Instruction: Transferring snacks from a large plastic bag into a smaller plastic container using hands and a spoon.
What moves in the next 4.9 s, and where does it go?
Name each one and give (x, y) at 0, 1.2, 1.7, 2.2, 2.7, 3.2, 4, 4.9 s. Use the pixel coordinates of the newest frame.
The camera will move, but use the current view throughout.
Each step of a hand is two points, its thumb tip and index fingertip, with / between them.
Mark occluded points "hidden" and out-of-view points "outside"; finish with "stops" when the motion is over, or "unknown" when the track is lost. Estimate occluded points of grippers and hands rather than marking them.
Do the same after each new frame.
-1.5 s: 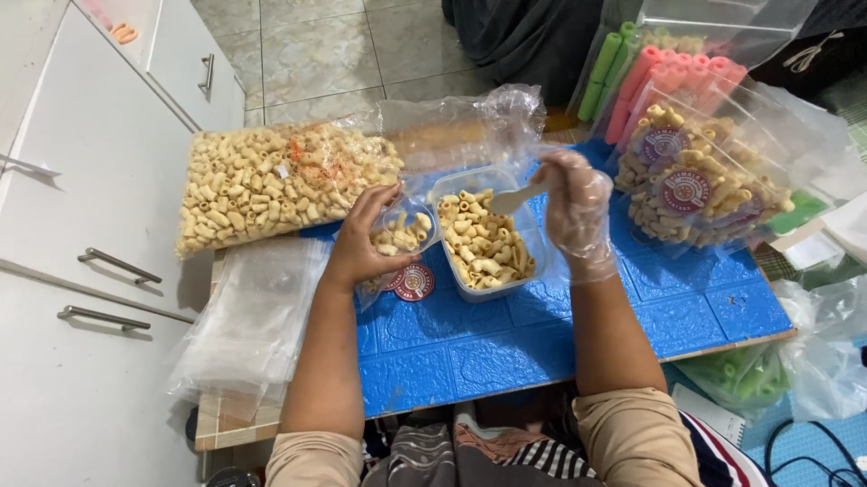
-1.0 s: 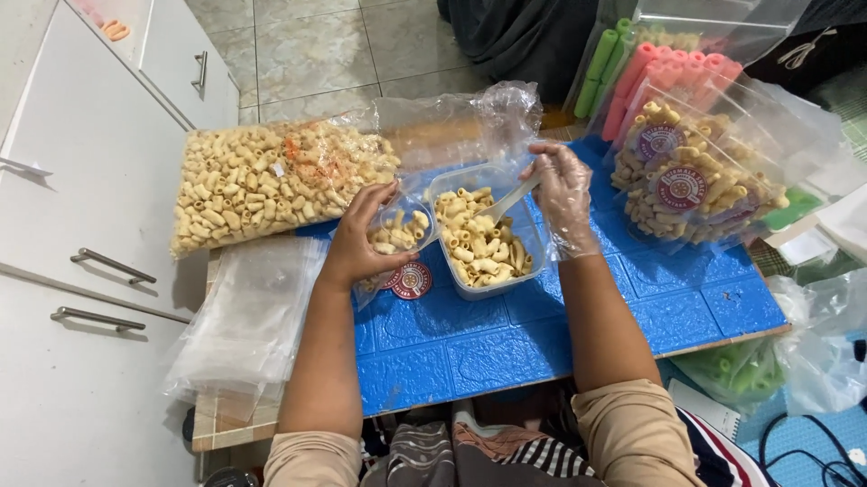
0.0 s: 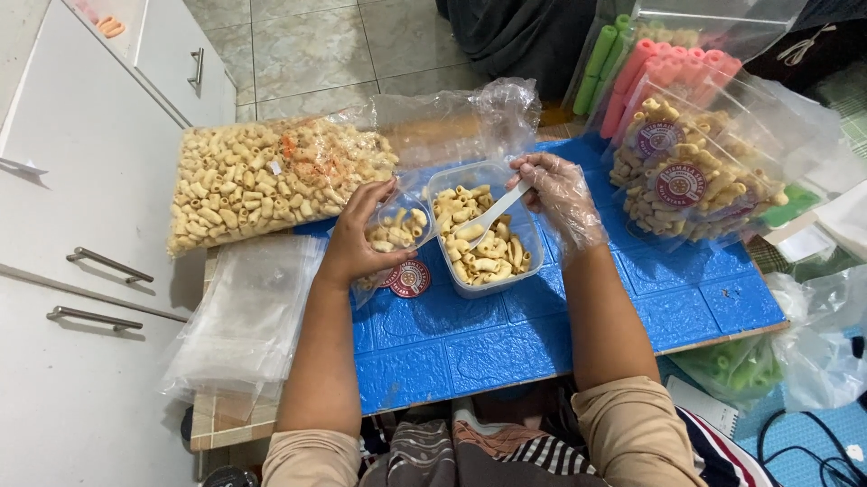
white plastic spoon: (494, 211) (497, 205) (493, 203) (489, 205) (515, 179) (483, 177) (510, 204) (478, 195)
right hand: (523, 165)/(518, 163) (526, 160)/(514, 161) (529, 158)/(520, 158) (522, 163)/(516, 162) (569, 141)/(564, 138) (556, 161)/(552, 162) (534, 163)/(522, 164) (538, 161)/(537, 154)

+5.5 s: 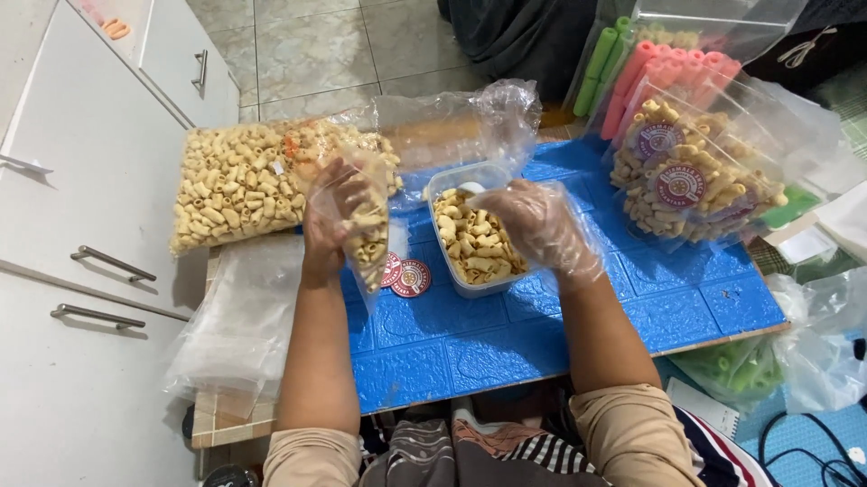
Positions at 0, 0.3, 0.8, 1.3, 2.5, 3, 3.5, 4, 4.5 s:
small clear zip bag of snacks: (362, 223) (357, 232) (381, 236) (382, 237) (383, 238) (382, 239) (382, 237) (383, 237) (374, 238)
white plastic spoon: (481, 192) (512, 197) (505, 202) (507, 194) (491, 209) (493, 215) (511, 186) (495, 181) (618, 204)
left hand: (351, 240)/(342, 159) (335, 242)/(345, 159) (405, 254)/(387, 179) (407, 254)/(388, 178) (406, 255)/(389, 179) (406, 257)/(389, 180) (406, 256)/(389, 181) (407, 256)/(388, 179) (396, 250)/(376, 176)
right hand: (503, 185)/(490, 204) (527, 166)/(517, 172) (541, 156)/(532, 154) (568, 144)/(560, 140) (520, 166)/(514, 168) (516, 173)/(511, 175) (557, 147)/(551, 145) (563, 160)/(562, 160) (495, 257)/(491, 255)

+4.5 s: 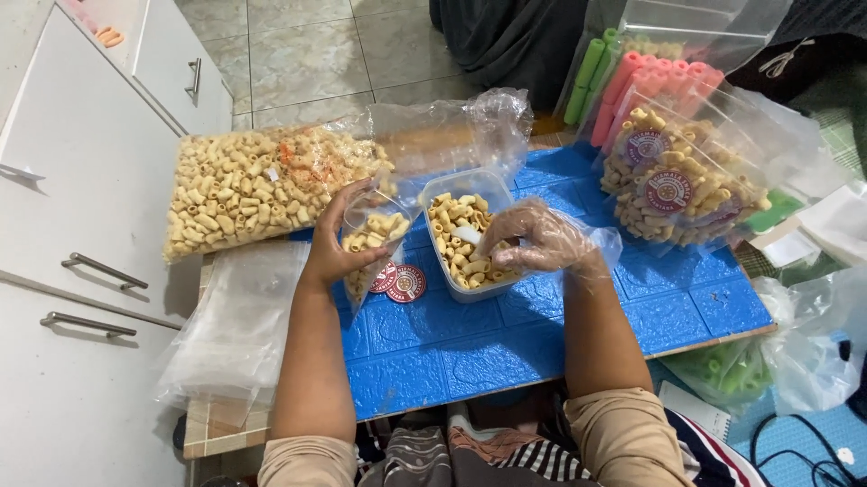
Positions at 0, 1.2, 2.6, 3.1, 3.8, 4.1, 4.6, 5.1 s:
small clear zip bag of snacks: (371, 242) (368, 242) (427, 197) (426, 195) (429, 177) (433, 177) (446, 168) (418, 197)
clear square plastic container of snacks: (475, 235) (579, 196) (595, 194) stops
left hand: (393, 253)/(372, 181) (392, 251)/(369, 179) (399, 233)/(406, 208) (396, 235)/(401, 204) (403, 222)/(402, 205) (395, 210)/(397, 207) (411, 229)/(407, 206) (438, 249)/(415, 209)
right hand: (490, 258)/(486, 257) (545, 214)/(559, 213) (456, 199)/(451, 210) (457, 219)/(453, 221) (456, 204)/(455, 211) (453, 211)/(450, 216) (468, 206)/(464, 214) (460, 219)/(453, 221)

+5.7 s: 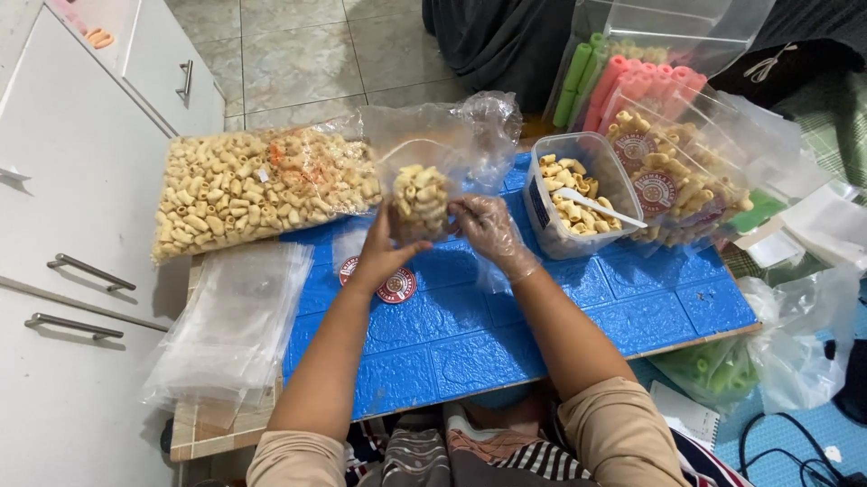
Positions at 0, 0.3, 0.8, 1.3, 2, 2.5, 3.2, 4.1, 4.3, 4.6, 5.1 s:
small clear zip bag of snacks: (419, 191) (403, 191) (416, 190) (433, 199) (375, 184) (377, 191) (358, 195) (358, 195) (363, 195) (350, 194) (367, 197)
left hand: (436, 248)/(401, 195) (427, 235)/(386, 193) (421, 232)/(391, 192) (402, 231)/(411, 222) (420, 226)/(383, 195) (426, 233)/(396, 200) (374, 219)/(357, 204) (387, 222)/(367, 203) (416, 229)/(381, 201) (402, 221)/(366, 198) (419, 228)/(389, 199)
right hand: (449, 206)/(444, 213) (445, 209)/(444, 199) (452, 215)/(451, 216) (456, 220)/(457, 219) (446, 203)/(459, 198) (427, 230)/(435, 209) (417, 241)/(428, 206) (413, 243)/(425, 218) (413, 243)/(425, 220) (426, 231)/(432, 229) (454, 204)/(450, 206)

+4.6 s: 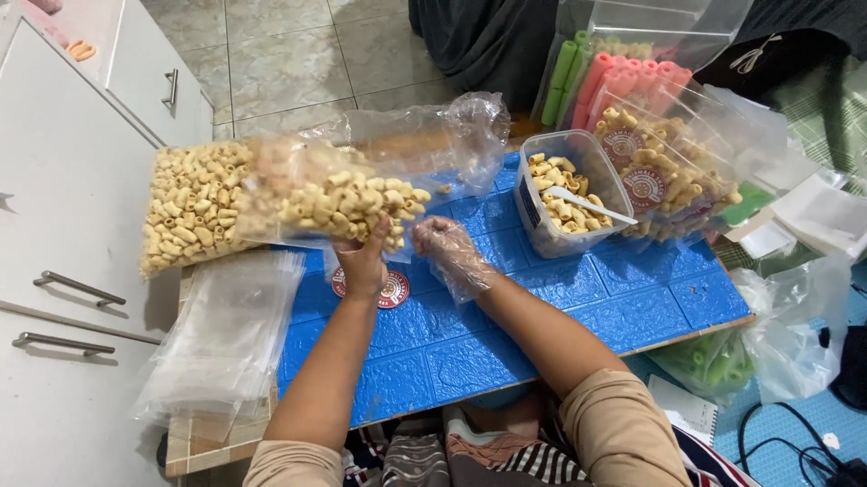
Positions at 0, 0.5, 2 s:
small clear zip bag of snacks: (336, 199) (353, 201) (403, 196)
left hand: (390, 224)/(352, 202) (406, 231)/(375, 203) (393, 226)/(381, 198)
right hand: (413, 233)/(419, 232) (441, 206)/(437, 208) (437, 211)/(433, 207)

